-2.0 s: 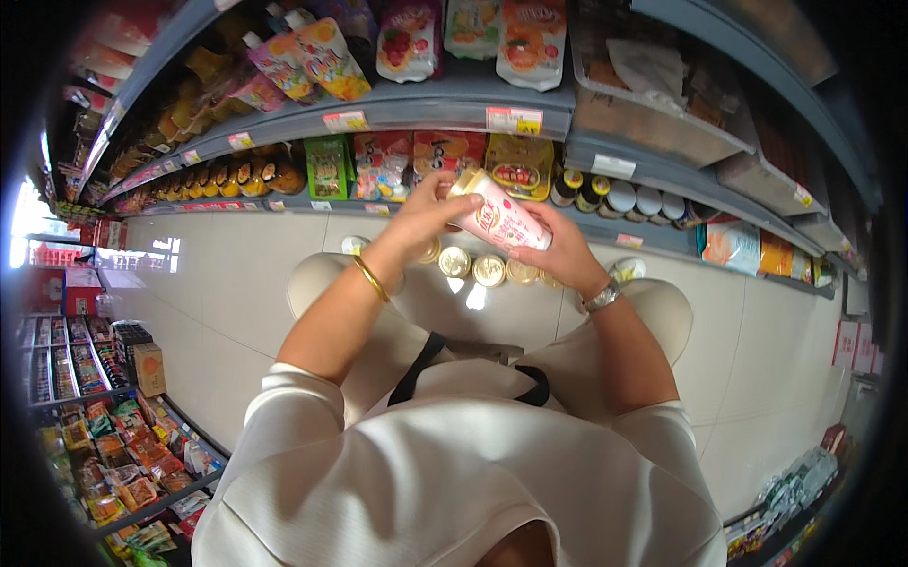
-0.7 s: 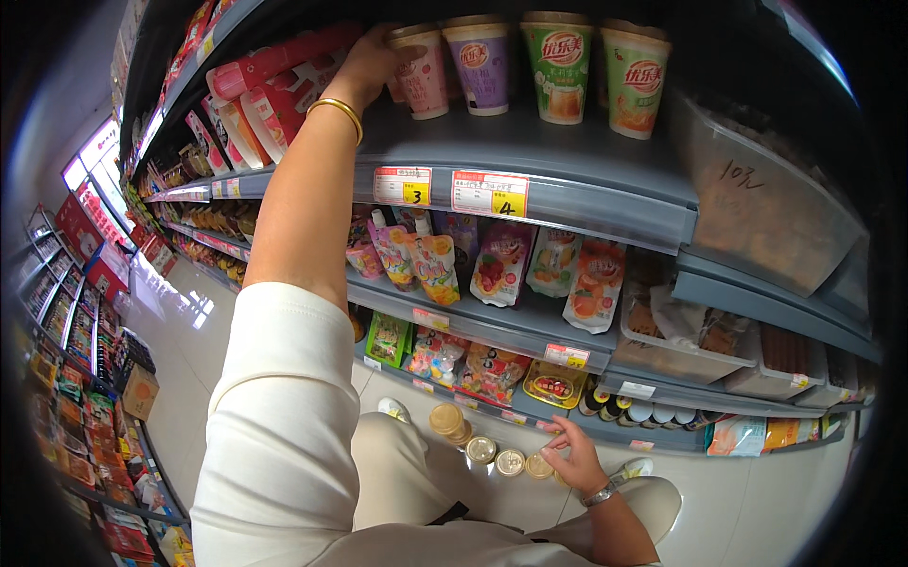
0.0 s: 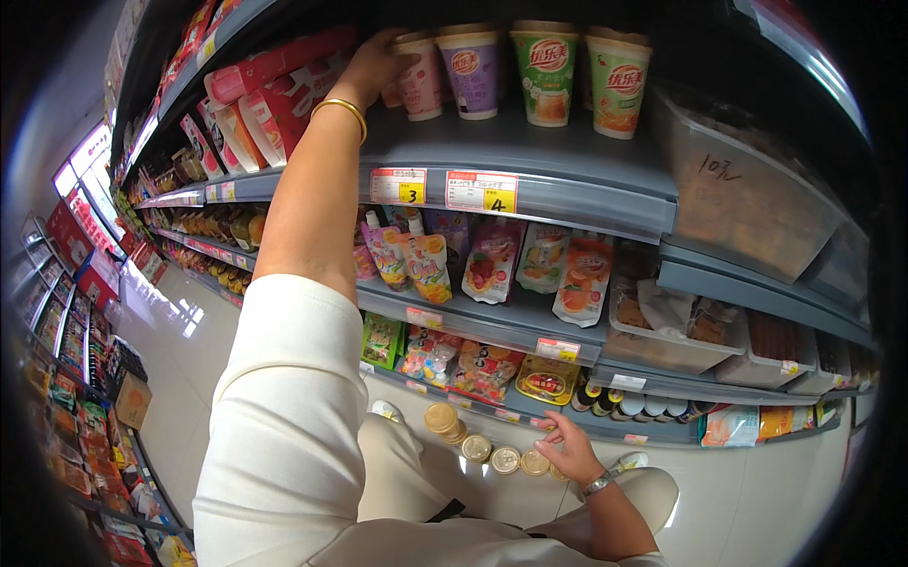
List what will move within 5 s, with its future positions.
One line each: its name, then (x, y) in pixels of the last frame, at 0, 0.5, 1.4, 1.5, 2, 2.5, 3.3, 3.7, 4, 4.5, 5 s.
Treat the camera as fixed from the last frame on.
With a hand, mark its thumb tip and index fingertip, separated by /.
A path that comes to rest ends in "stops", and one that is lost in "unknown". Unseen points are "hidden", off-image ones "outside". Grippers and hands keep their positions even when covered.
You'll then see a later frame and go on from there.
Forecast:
orange milk tea cup: (443, 420) (443, 420) (456, 419) (480, 420) (520, 437) (537, 417) (536, 418) (539, 408) (568, 252) (620, 98) (629, 101)
left hand: (416, 58)/(405, 30) (396, 192)/(382, 155) (455, 424)/(451, 395) (462, 423)/(469, 390) (484, 447)/(513, 393) (508, 427)/(508, 384) (507, 436)/(514, 366) (538, 414)/(514, 359) (537, 278)/(464, 141) (621, 66)/(574, 18) (643, 116)/(617, 74)
right hand: (535, 447)/(546, 413) (549, 438)/(559, 410) (550, 430)/(559, 408) (548, 429)/(558, 407) (557, 437)/(534, 431) (553, 451)/(558, 408) (556, 449)/(562, 408) (549, 453)/(571, 408) (577, 435)/(599, 395) (565, 436)/(589, 397) (563, 440)/(585, 399)

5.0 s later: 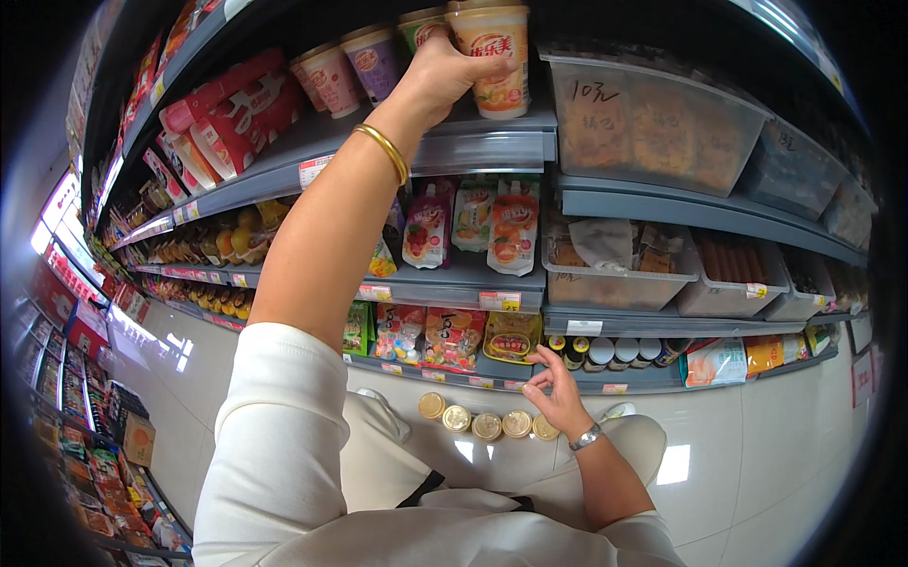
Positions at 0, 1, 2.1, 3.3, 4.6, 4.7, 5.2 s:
orange milk tea cup: (495, 57) hidden hidden (512, 76) stops
yellow milk tea cup: (545, 427) (545, 427) (554, 428) (412, 375) hidden hidden hidden
left hand: (516, 67)/(494, 38) (445, 246)/(415, 186) (434, 366)/(421, 342) (428, 409)/(428, 351) (386, 81)/(364, 57) unknown
right hand: (524, 390)/(540, 347) (558, 361)/(568, 350) (550, 441)/(567, 410) (512, 390)/(515, 372) (526, 419)/(531, 408) (529, 419)/(534, 410) (510, 431)/(515, 423)

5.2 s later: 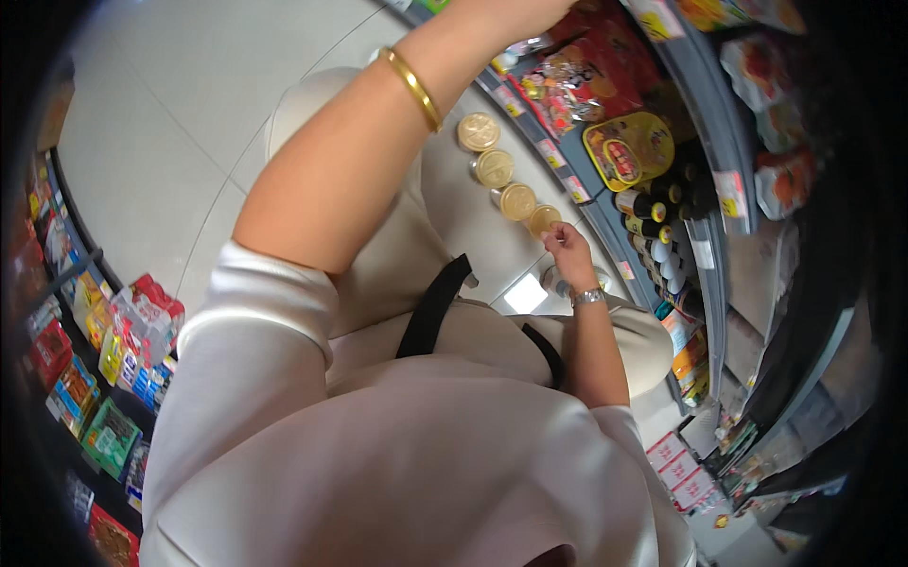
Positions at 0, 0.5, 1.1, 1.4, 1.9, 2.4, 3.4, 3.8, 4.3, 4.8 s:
green milk tea cup: (492, 169) (499, 173) (488, 181) (536, 180) (580, 242) (662, 270) hidden hidden hidden hidden
left hand: outside outside outside (575, 125)/(578, 98) (530, 264)/(560, 193) (608, 305)/(637, 220) unknown
right hand: (543, 236)/(548, 227) (499, 189)/(523, 160) (503, 213)/(517, 168) (554, 244)/(581, 193) (602, 294)/(652, 244) (638, 304)/(696, 271) (600, 282)/(644, 264) (596, 279)/(639, 260) (592, 275)/(633, 254) (582, 268)/(623, 245)

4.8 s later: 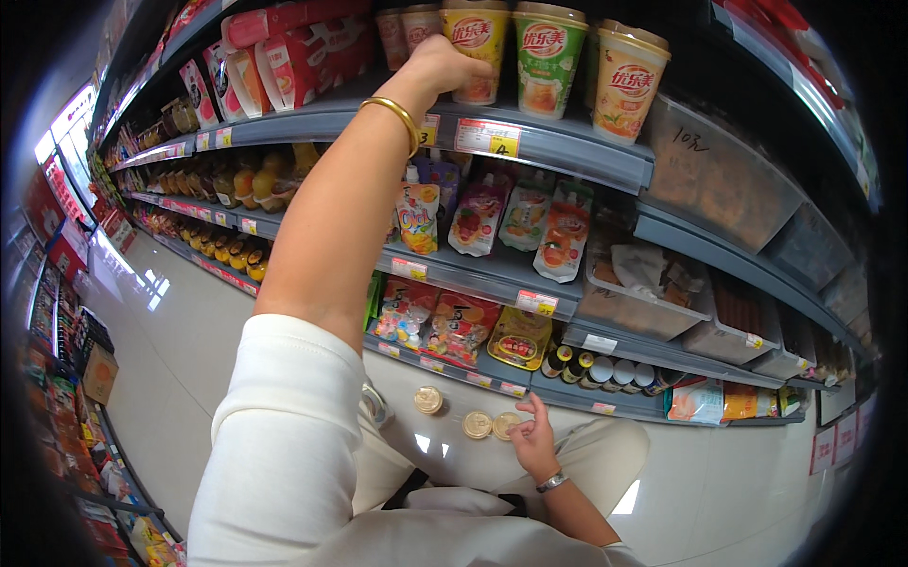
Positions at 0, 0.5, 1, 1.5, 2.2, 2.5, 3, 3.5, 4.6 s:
orange milk tea cup: (627, 82) (627, 82) (627, 82) (627, 82) (617, 88) (623, 90) (612, 98) stops
yellow milk tea cup: (475, 51) (474, 52) (498, 74) (498, 74) (498, 74) (498, 74) (464, 55) hidden hidden
left hand: (492, 76)/(467, 66) (479, 6)/outside (573, 45)/(547, 15) (587, 27)/outside (654, 67)/(617, 27) (670, 41)/outside (441, 19)/(427, 25) (396, 124)/(390, 106) (416, 311)/(416, 306)

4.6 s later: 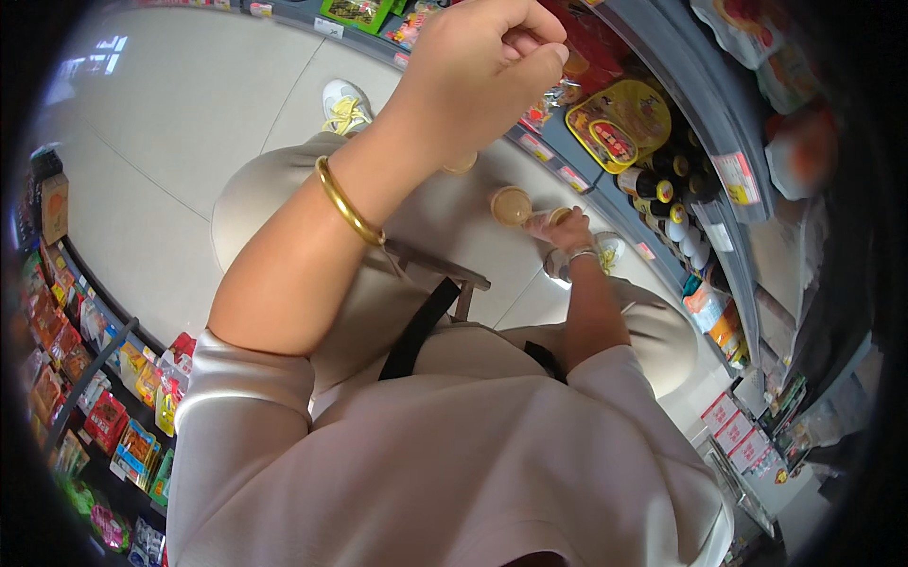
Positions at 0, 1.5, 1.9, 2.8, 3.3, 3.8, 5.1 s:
cream and orange milk tea cup: (511, 206) (511, 206) (511, 206) (511, 206) (511, 206) (505, 204) outside
left hand: (552, 59)/(550, 46) (517, 116)/(522, 56) (533, 136)/(539, 74) (522, 125)/(527, 52) outside outside outside

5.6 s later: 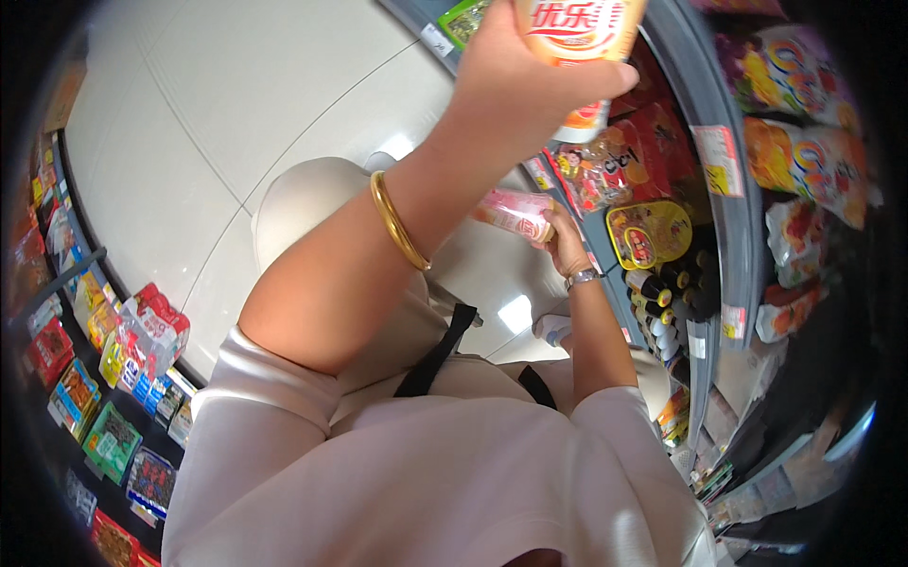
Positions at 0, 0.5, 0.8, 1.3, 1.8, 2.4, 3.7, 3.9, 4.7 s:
cream and orange milk tea cup: (579, 43) (538, 39) (536, 50) (528, 41) (668, 45) hidden (552, 26) (551, 18) (543, 30)
pink milk tea cup: (516, 215) (657, 286) hidden hidden (666, 527) (660, 480) hidden hidden hidden
left hand: (632, 74)/(605, 27) (576, 82)/(534, 23) (572, 86)/(534, 41) (561, 83)/(522, 35) (663, 149)/(643, 10) unknown
right hand: (543, 209)/(539, 200) (702, 340)/(747, 257) unknown

